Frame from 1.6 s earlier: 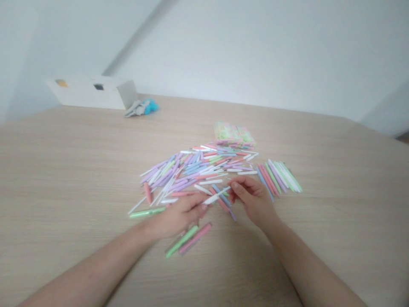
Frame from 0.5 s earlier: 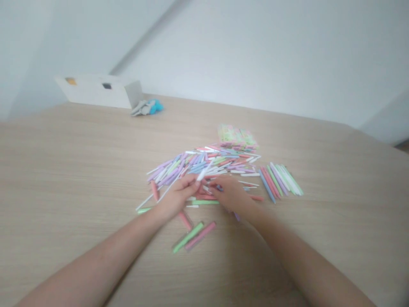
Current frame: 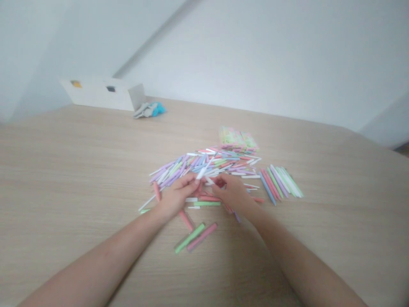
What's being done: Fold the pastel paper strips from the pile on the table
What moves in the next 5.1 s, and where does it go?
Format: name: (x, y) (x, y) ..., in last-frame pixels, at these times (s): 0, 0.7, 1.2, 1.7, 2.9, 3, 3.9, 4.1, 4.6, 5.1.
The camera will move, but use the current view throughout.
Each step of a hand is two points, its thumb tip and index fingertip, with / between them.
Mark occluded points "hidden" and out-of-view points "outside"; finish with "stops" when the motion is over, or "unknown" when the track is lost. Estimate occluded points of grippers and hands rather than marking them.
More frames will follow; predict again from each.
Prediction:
white pen barrel: (201, 174) (210, 188) (213, 192) (214, 195) (206, 197) (206, 197) (206, 183) stops
thin white pen refill: (209, 163) (222, 183) (225, 188) (226, 192) hidden hidden (217, 178) (216, 175) stops
white pen half: (211, 182) (248, 179) (260, 179) (252, 185) (235, 193) (235, 193) (256, 171) (227, 187) (219, 196) (221, 197)
left hand: (202, 182)/(204, 185) (208, 193)/(216, 193) (209, 196)/(217, 192) (211, 200)/(220, 196) (209, 200)/(219, 193) (209, 200)/(219, 193) (205, 188)/(210, 189) stops
right hand: (213, 185)/(213, 186) (252, 181)/(250, 176) (262, 181)/(259, 175) (249, 190)/(249, 180) (232, 197)/(231, 193) (232, 197)/(231, 194) (256, 174)/(254, 170) (227, 189)/(228, 189) (226, 190)/(224, 189) (238, 174)/(234, 172)

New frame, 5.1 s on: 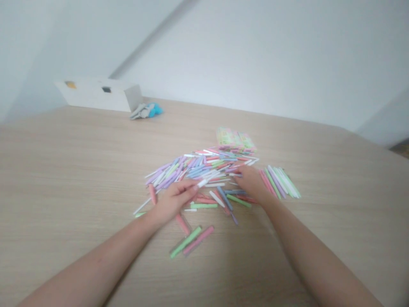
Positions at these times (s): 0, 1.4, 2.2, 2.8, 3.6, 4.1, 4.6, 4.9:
white pen barrel: (202, 183) (211, 196) (211, 218) (210, 211) (210, 213) (202, 195) (200, 190) (210, 189)
thin white pen refill: (213, 176) (223, 188) (225, 193) (226, 193) (236, 188) (227, 215) (218, 221) (222, 210)
white pen half: (236, 175) (243, 186) (242, 191) (244, 194) (258, 187) (238, 195) (224, 201) (233, 192)
left hand: (202, 189)/(206, 190) (208, 199)/(214, 204) (217, 209)/(218, 219) (214, 208)/(215, 216) (213, 209)/(218, 214) (206, 191)/(208, 185) (203, 188)/(203, 185) (202, 187)/(204, 186)
right hand: (236, 175)/(232, 173) (239, 185)/(237, 190) (225, 191)/(226, 196) (228, 191)/(226, 196) (249, 176)/(247, 183) (224, 192)/(223, 203) (215, 201)/(216, 208) (223, 193)/(222, 193)

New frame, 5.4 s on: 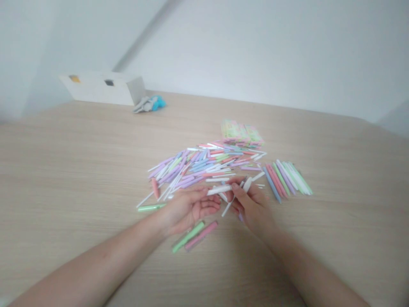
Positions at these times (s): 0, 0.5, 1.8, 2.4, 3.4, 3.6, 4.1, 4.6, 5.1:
white pen barrel: (219, 190) (225, 187) (230, 187) (224, 188) (211, 186) (204, 184) (213, 199) (213, 200) (212, 197)
thin white pen refill: (228, 207) (238, 202) (240, 202) (235, 201) (225, 206) (235, 191) (238, 188) (228, 191) (225, 191)
white pen half: (247, 186) (258, 181) (260, 181) (252, 181) (238, 187) (257, 183) (266, 185) (245, 189) (250, 185)
left hand: (210, 191)/(218, 194) (209, 190)/(219, 193) (213, 195)/(216, 194) (211, 189)/(209, 192) (209, 191)/(214, 181) (208, 190)/(214, 188) (215, 205)/(226, 198) (218, 204)/(228, 205) (216, 201)/(226, 195)
right hand: (233, 185)/(228, 184) (243, 178)/(239, 176) (246, 176)/(241, 177) (238, 179)/(235, 181) (229, 184)/(225, 189) (243, 179)/(239, 176) (252, 181)/(247, 178) (230, 191)/(222, 189) (233, 185)/(229, 184)

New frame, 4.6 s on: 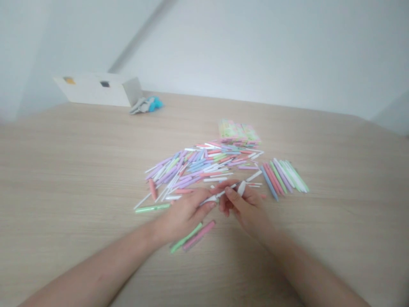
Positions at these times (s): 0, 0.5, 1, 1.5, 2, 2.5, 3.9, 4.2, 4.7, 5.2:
thin white pen refill: (225, 191) (221, 191) (221, 191) (220, 191) (217, 196) hidden hidden hidden hidden hidden
white pen half: (242, 188) (246, 185) (250, 181) (254, 176) (235, 186) (230, 193) (227, 194) (223, 195) (226, 192) (223, 197)
left hand: (214, 204)/(225, 204) (213, 201)/(223, 195) (213, 199)/(227, 193) (213, 200)/(225, 196) (212, 201)/(224, 196) (212, 205)/(223, 194) (208, 201)/(220, 194) (209, 204)/(220, 195) (207, 200)/(219, 192) (209, 204)/(220, 197)
right hand: (227, 190)/(219, 188) (229, 185)/(226, 183) (247, 178)/(243, 182) (255, 173)/(250, 177) (235, 185)/(231, 185) (225, 196)/(226, 193) (230, 196)/(228, 192) (227, 192)/(230, 201) (226, 198)/(226, 188) (227, 190)/(234, 208)

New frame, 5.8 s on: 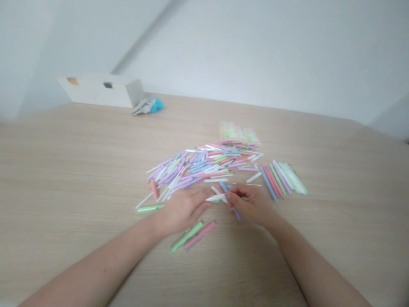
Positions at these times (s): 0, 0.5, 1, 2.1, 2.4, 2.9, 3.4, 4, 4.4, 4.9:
white pen barrel: (212, 200) (212, 198) (213, 198) (210, 192) (208, 183) (265, 168) (267, 172) stops
white pen half: (222, 197) (226, 194) (226, 196) (229, 194) (226, 190) (268, 178) (270, 181) (271, 183) (272, 186) (274, 190)
white pen barrel: (254, 177) (254, 177) (254, 177) (254, 177) (254, 177) (254, 177) (254, 177) (251, 179) (240, 183) (218, 194)
left hand: (209, 203)/(220, 195) (208, 201)/(219, 194) (208, 203)/(218, 196) (205, 193)/(211, 194) (202, 191)/(204, 174) (196, 187)/(198, 173) (194, 187)/(198, 174) (194, 188)/(201, 178) (197, 189)/(205, 179) (206, 196)/(218, 192)
right hand: (227, 193)/(230, 205) (226, 198)/(225, 193) (225, 198)/(224, 201) (226, 197)/(224, 196) (230, 192)/(231, 193) (269, 181)/(270, 185) (271, 183)/(273, 183) (257, 180)/(248, 177) (250, 177)/(245, 175) (223, 199)/(212, 193)

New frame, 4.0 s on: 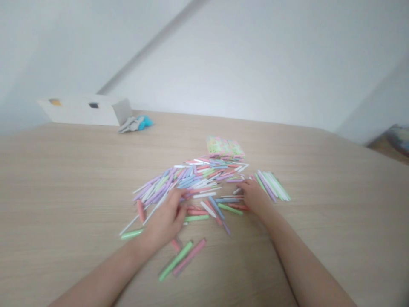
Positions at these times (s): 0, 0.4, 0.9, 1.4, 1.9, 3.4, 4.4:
white pen barrel: (238, 190) (227, 197) (204, 210) (201, 201) (199, 198) (185, 190) (191, 219)
left hand: (183, 206)/(189, 194) (185, 206)/(193, 195) (195, 212)/(206, 208) (190, 204)/(196, 201) (187, 203)/(194, 201) (176, 191)/(180, 192) (190, 196)/(188, 205)
right hand: (244, 190)/(236, 187) (237, 188)/(234, 187) (211, 214)/(200, 209) (249, 177)/(243, 175) (243, 176)/(240, 176) (224, 189)/(218, 191) (205, 202)/(213, 209)

